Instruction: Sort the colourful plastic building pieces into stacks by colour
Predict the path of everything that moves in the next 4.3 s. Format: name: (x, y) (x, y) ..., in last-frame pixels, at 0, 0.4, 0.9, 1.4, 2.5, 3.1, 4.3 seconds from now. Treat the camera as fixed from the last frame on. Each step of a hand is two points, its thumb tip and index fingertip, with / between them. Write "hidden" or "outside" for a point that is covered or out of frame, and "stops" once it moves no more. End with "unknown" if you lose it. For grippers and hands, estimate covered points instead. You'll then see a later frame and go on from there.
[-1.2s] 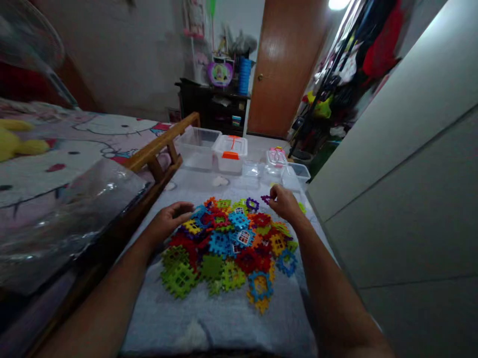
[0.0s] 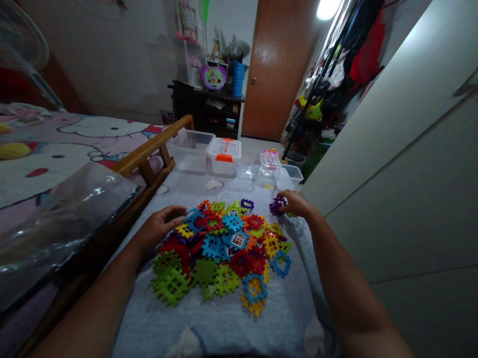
dark violet open frame piece: (247, 204) (247, 204) (247, 204) (247, 202) (261, 207) stops
lime green piece with white window: (235, 209) (235, 209) (235, 209) (235, 209) (235, 209) (236, 208) (258, 218)
right hand: (282, 208)/(278, 199) (279, 216)/(273, 199) (280, 213)/(273, 202) (253, 208)/(248, 206) (266, 212)/(259, 203) (232, 212)/(234, 205) (263, 210)/(257, 205)

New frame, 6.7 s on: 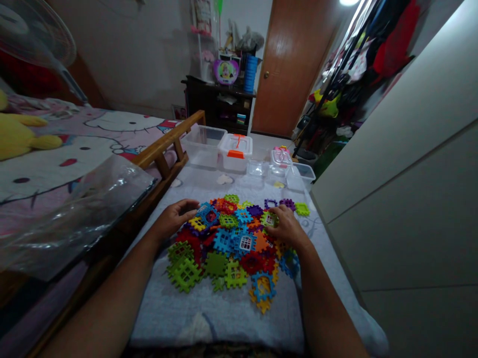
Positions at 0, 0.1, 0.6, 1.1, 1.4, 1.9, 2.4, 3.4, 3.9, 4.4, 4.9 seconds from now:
lime green piece with white window: (270, 220) (269, 220) (268, 219) (268, 218) (267, 217) (303, 201) (302, 207) (301, 207) (301, 206) (306, 208) (306, 208)
left hand: (199, 212)/(199, 207) (200, 211)/(199, 207) (200, 212)/(199, 206) (200, 212)/(199, 207) (201, 212)/(199, 207) (200, 212)/(199, 206) (200, 212)/(199, 207) (200, 212)/(199, 207) (200, 212)/(199, 207) (200, 211)/(199, 207) (187, 201)/(197, 204)
right hand: (268, 227)/(267, 213) (268, 227)/(267, 213) (266, 227)/(266, 214) (269, 228)/(267, 212) (268, 226)/(266, 212) (299, 210)/(297, 194) (305, 215)/(299, 201) (304, 217)/(296, 200) (304, 216)/(298, 203) (302, 216)/(298, 199) (292, 228)/(286, 220)

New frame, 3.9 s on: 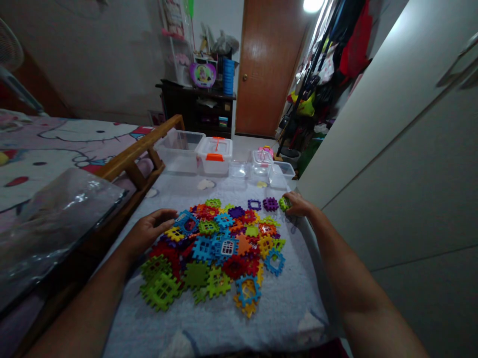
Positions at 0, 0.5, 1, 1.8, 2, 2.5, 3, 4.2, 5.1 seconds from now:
left hand: (177, 221)/(177, 216) (176, 220)/(177, 216) (161, 211)/(175, 213) (163, 213)/(176, 215) (163, 213)/(175, 217) (160, 215)/(174, 217) (160, 217)/(173, 219) (164, 217)/(175, 220) (167, 219)/(175, 220)
right hand: (288, 213)/(282, 201) (284, 213)/(279, 197) (275, 226)/(270, 219) (275, 226)/(270, 219) (275, 225)/(270, 219) (276, 226)/(270, 220) (278, 219)/(273, 217) (279, 217)/(274, 215) (274, 222)/(271, 221)

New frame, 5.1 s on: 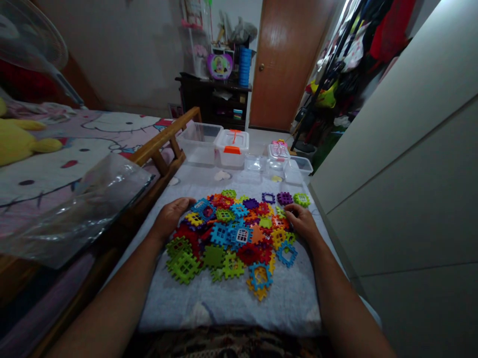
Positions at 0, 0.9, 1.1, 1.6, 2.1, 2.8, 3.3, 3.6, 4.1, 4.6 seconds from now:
lime green toothed piece: (280, 212) (280, 212) (280, 212) (280, 212) (280, 212) (280, 212) (281, 213) (288, 214) (291, 214) hidden
right hand: (286, 212)/(284, 211) (285, 213)/(283, 212) (286, 214)/(284, 212) (287, 214)/(285, 213) (288, 214)/(285, 213) (282, 216)/(281, 213) (280, 218)/(280, 213) (291, 220)/(285, 210) (293, 220)/(289, 212) (285, 229)/(277, 222)

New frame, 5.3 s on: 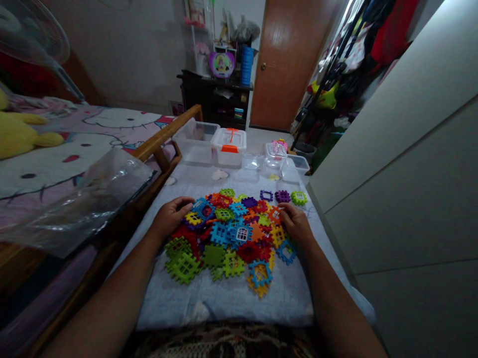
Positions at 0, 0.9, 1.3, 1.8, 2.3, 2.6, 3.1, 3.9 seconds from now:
dark violet solid piece: (249, 202) (247, 203) (266, 199) (262, 206) (266, 192) stops
right hand: (281, 211)/(276, 207) (255, 207)/(248, 207) (271, 196)/(268, 193) (264, 216)/(262, 203) (269, 196)/(268, 187) (270, 201)/(267, 191) (271, 200)/(264, 186) (259, 209)/(254, 212)

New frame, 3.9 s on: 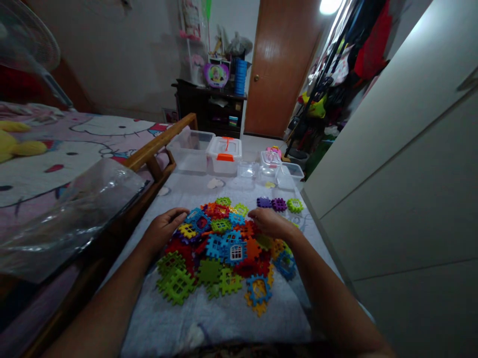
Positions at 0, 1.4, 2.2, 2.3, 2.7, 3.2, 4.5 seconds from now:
right hand: (256, 219)/(251, 222) (209, 210)/(215, 209) (235, 218)/(223, 218) (231, 207)/(223, 203) (213, 221)/(207, 217) (223, 229)/(213, 216) (223, 245)/(217, 240)

